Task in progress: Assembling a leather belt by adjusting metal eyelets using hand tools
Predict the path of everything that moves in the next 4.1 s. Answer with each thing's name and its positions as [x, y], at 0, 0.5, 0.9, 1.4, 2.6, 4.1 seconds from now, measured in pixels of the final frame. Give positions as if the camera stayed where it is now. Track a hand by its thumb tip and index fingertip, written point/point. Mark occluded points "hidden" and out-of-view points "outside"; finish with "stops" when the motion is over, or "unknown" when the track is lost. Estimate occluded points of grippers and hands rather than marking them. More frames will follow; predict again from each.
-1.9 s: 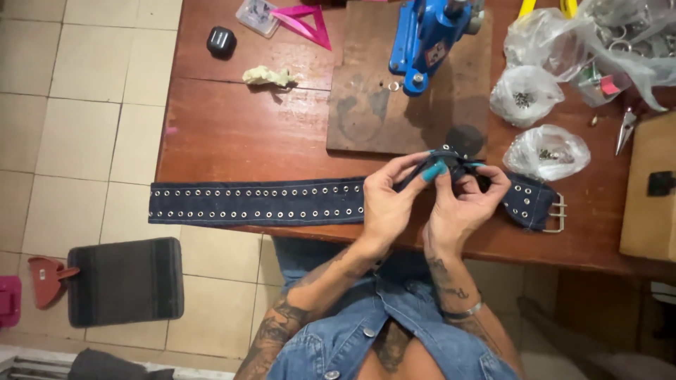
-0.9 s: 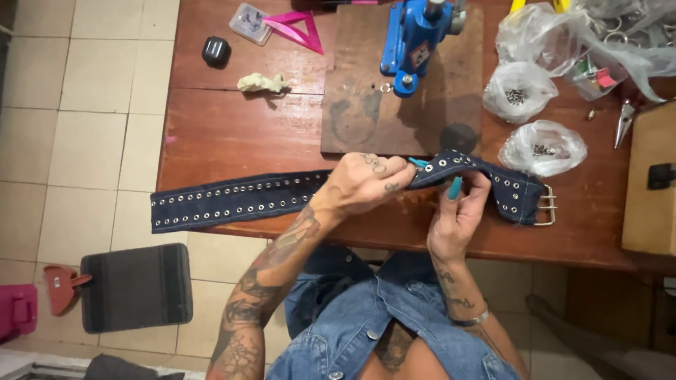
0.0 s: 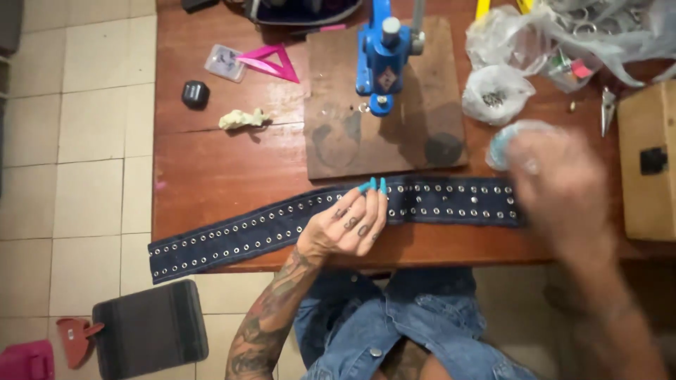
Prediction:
dark denim belt with eyelets and buckle: [354, 203] [343, 207] [338, 205] [328, 212] [318, 215] [304, 217]
left hand: [382, 209]/[385, 193] [379, 204]/[380, 194] [376, 199]/[379, 193] [368, 204]/[369, 196] [362, 207]/[362, 195] [351, 214]/[356, 206]
right hand: [505, 155]/[507, 148] [513, 85]/[524, 77] [539, 55]/[524, 42] [495, 54]/[515, 46] unknown

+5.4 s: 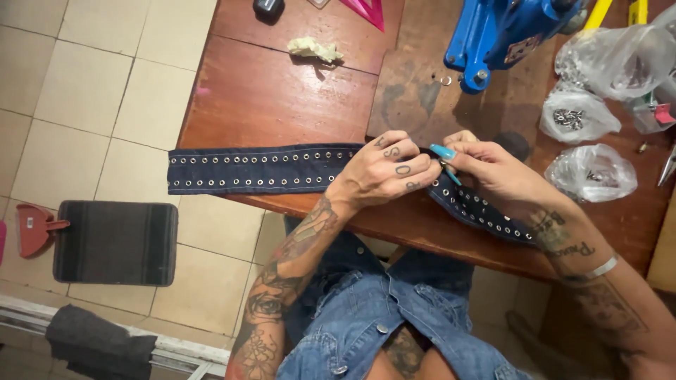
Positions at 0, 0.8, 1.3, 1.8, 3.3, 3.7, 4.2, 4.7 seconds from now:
right hand: [443, 156]/[451, 177] [437, 155]/[449, 178] [433, 152]/[447, 175] [432, 152]/[447, 175] [434, 164]/[442, 175] [434, 164]/[436, 173] [441, 161]/[453, 174] [439, 159]/[447, 171]

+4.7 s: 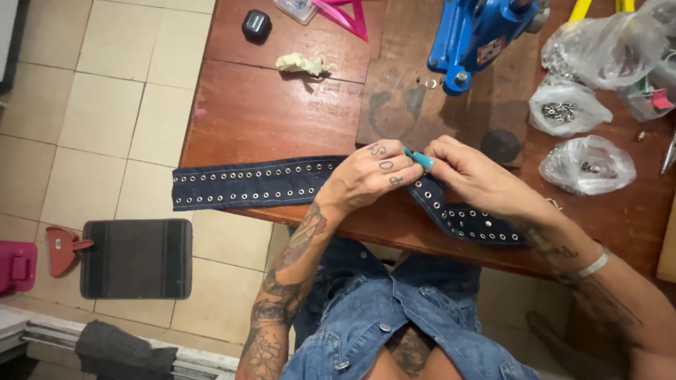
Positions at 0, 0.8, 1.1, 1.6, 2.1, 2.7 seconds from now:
dark denim belt with eyelets and buckle: [354, 176] [351, 175] [358, 148] [372, 97] [371, 102] [358, 102]
left hand: [412, 177]/[424, 170] [410, 171]/[418, 165] [433, 152]/[431, 145] [460, 101]/[462, 87] [445, 102]/[450, 89] [430, 80]/[431, 72]
right hand: [423, 164]/[433, 176] [425, 160]/[432, 173] [458, 133]/[449, 142] [476, 90]/[473, 93] [482, 79]/[485, 79] [490, 66]/[495, 57]

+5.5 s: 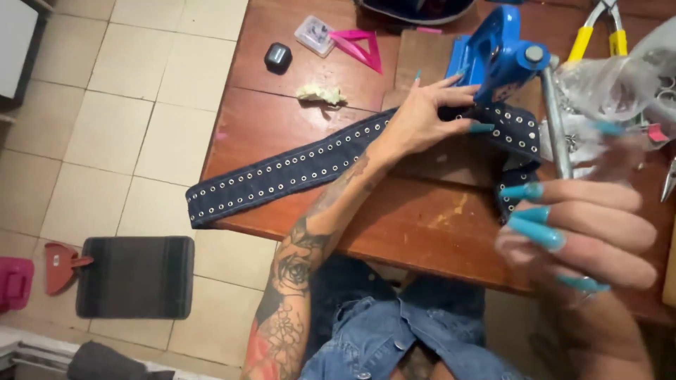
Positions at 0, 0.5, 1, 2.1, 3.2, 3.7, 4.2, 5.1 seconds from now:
dark denim belt with eyelets and buckle: [362, 142] [381, 158] [389, 145] [456, 228] [423, 228] [392, 226] [426, 238] [462, 224]
metal lever of the blue hand press: [558, 132] [563, 37] [568, 42] [568, 42] hidden hidden hidden hidden
left hand: [474, 132]/[479, 113] [458, 149]/[475, 84] [432, 128]/[435, 118] [475, 250]/[492, 227] [463, 280]/[480, 255] [447, 290]/[461, 276] [474, 283]/[486, 253] [485, 249]/[504, 248]
right hand: [577, 176]/[611, 223] [601, 81]/[588, 97] [514, 113]/[512, 120] [620, 198]/[643, 190] [554, 161]/[573, 140] unknown

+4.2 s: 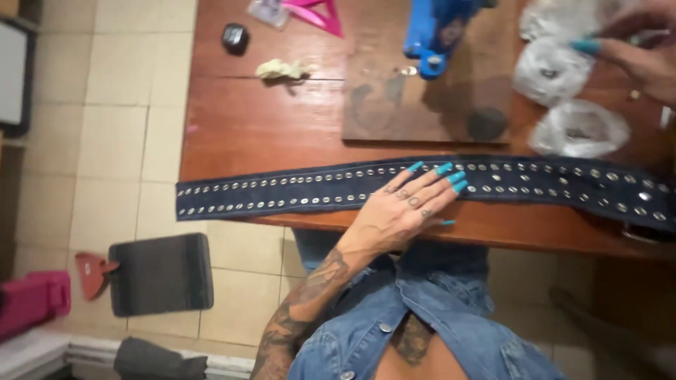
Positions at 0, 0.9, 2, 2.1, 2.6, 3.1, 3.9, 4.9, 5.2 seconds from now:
dark denim belt with eyelets and buckle: [396, 184] [428, 161] [423, 164] [424, 164] [437, 168] [423, 182] [418, 201] [410, 195] [417, 193]
left hand: [451, 221]/[458, 188] [453, 183]/[477, 179] [468, 192]/[475, 151] [467, 189]/[474, 157] [459, 143]/[458, 160] [462, 147]/[477, 150] [468, 177]/[480, 149] [458, 167]/[476, 134] [445, 140]/[445, 103]
right hand: [581, 40]/[596, 35] [477, 198]/[479, 195] [525, 169]/[523, 174] [515, 185]/[513, 191] [511, 173]/[511, 175] [495, 163]/[497, 164] [490, 169]/[487, 171] [479, 160]/[470, 151] [483, 167]/[470, 160]

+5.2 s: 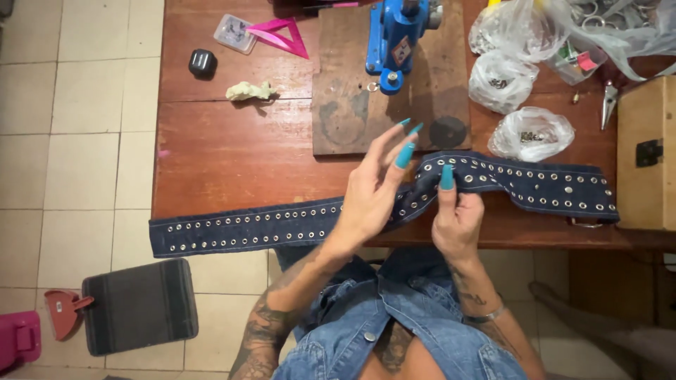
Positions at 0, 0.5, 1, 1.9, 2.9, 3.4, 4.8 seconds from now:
dark denim belt with eyelets and buckle: [389, 209] [380, 206] [376, 203] [382, 213] [381, 213] [377, 218] [374, 218]
left hand: [404, 159]/[403, 126] [425, 172]/[416, 162] [421, 170]/[416, 165] [415, 169]/[405, 184] [410, 168]/[404, 184] [409, 170]/[410, 184] [407, 164]/[398, 184]
right hand: [446, 181]/[434, 176] [431, 177]/[430, 164] [431, 177]/[432, 170] [517, 65]/[535, 72] [510, 76]/[508, 65] [518, 31]/[526, 35] [446, 159]/[440, 153]

